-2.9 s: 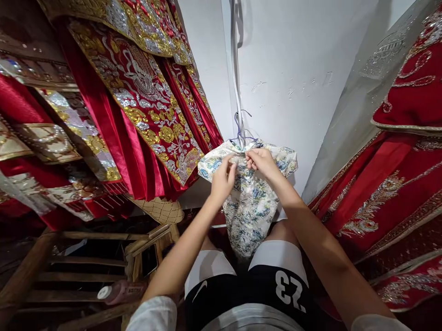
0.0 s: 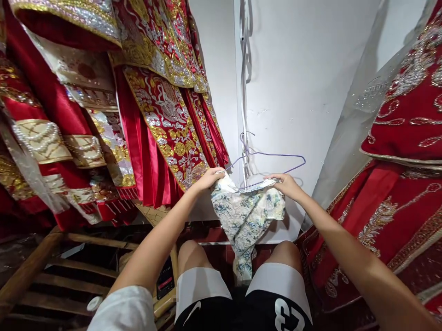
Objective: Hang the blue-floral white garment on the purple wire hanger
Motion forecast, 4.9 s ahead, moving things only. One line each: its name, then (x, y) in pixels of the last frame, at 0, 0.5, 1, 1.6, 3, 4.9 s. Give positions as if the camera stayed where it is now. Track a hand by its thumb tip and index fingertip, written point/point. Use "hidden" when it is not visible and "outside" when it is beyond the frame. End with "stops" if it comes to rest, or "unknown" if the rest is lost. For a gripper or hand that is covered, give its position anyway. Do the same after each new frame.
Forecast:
blue-floral white garment: (246, 216) (249, 210) (249, 209) (247, 220) (223, 238) (240, 210)
purple wire hanger: (259, 167) (246, 159) (244, 160) (214, 167) (204, 209) (245, 166)
left hand: (227, 176)/(226, 178) (214, 164)/(212, 166) (216, 159)/(209, 169) (221, 151)/(214, 168) (235, 161)/(226, 167) (243, 227)/(242, 217)
right hand: (271, 183)/(266, 180) (286, 169)/(287, 172) (291, 161)/(281, 166) (272, 203)/(251, 204) (291, 195)/(291, 207) (251, 213)/(252, 224)

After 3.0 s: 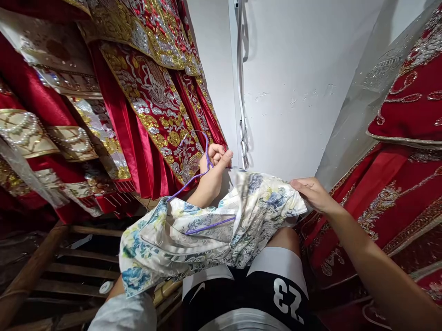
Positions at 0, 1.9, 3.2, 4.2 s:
blue-floral white garment: (221, 228) (239, 200) (249, 192) (246, 186)
purple wire hanger: (200, 200) (242, 156) (246, 155) (244, 144)
left hand: (231, 150)/(222, 157) (242, 216)/(241, 207) (248, 217)/(247, 214) (254, 218)/(261, 218)
right hand: (290, 183)/(290, 196) (250, 203)/(251, 214) (245, 214)/(244, 223) (251, 138)/(245, 143)

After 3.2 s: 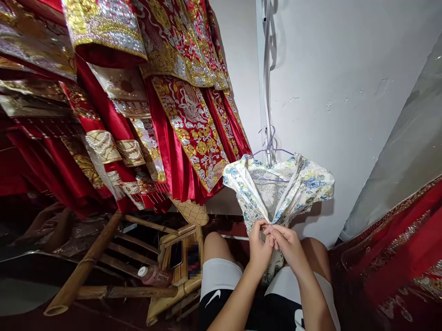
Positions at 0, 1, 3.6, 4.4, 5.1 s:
blue-floral white garment: (273, 202) (270, 196) (282, 262) (264, 233) (266, 213)
purple wire hanger: (271, 164) (269, 151) (266, 167) (266, 167) (285, 169)
left hand: (270, 229)/(270, 226) (278, 232)/(286, 233) (264, 213)/(263, 232) (248, 218)/(238, 226) (244, 166)/(248, 163)
right hand: (268, 226)/(266, 236) (276, 145)/(270, 150) (272, 229)/(262, 222) (296, 189)/(286, 180) (297, 198)/(280, 185)

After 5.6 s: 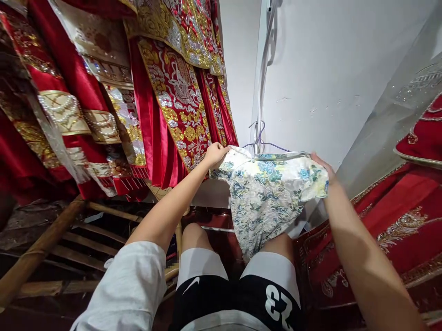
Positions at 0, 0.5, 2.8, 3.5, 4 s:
blue-floral white garment: (264, 193) (253, 197) (244, 193) (247, 193) (247, 193)
purple wire hanger: (261, 150) (259, 153) (255, 160) stops
left hand: (230, 149)/(225, 153) (236, 153)/(237, 155) (242, 214)/(239, 204) (238, 214)/(236, 210) (248, 233)/(249, 229)
right hand: (297, 158)/(294, 167) (293, 164)/(281, 170) (248, 209)/(249, 230) (247, 222)/(250, 230) (242, 225)/(245, 235)

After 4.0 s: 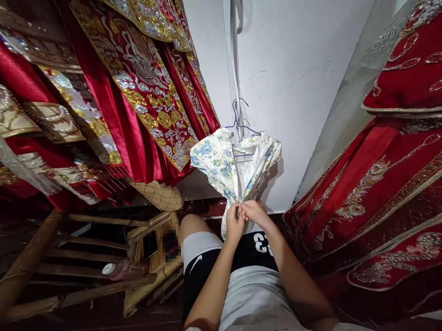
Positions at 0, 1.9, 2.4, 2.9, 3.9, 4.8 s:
blue-floral white garment: (236, 175) (234, 188) (257, 202) (262, 213) (232, 192) (243, 185)
left hand: (242, 212)/(242, 209) (202, 182)/(205, 185) (265, 200)/(265, 204) unknown
right hand: (235, 205)/(240, 213) (244, 202)/(247, 207) (258, 178)/(252, 187) (260, 204)/(259, 199) (249, 151)/(248, 153) (259, 157)/(260, 158)

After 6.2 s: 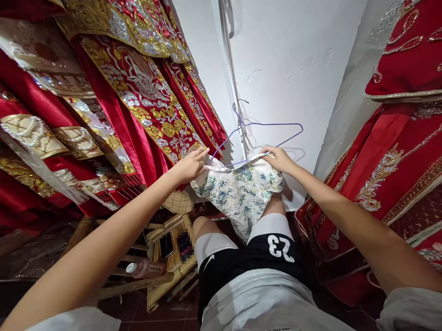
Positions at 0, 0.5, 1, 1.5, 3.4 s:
blue-floral white garment: (240, 193) (256, 192) (244, 190) (242, 191) (200, 209)
purple wire hanger: (250, 143) (250, 143) (250, 143) (252, 139) (187, 177)
left hand: (207, 167)/(204, 168) (212, 182)/(209, 180) (202, 161)/(206, 159) (220, 138)/(223, 138) (221, 123)/(229, 124)
right hand: (262, 157)/(259, 157) (265, 160)/(259, 159) (263, 159)/(259, 159) (262, 159)/(256, 158) (239, 171)/(233, 141)

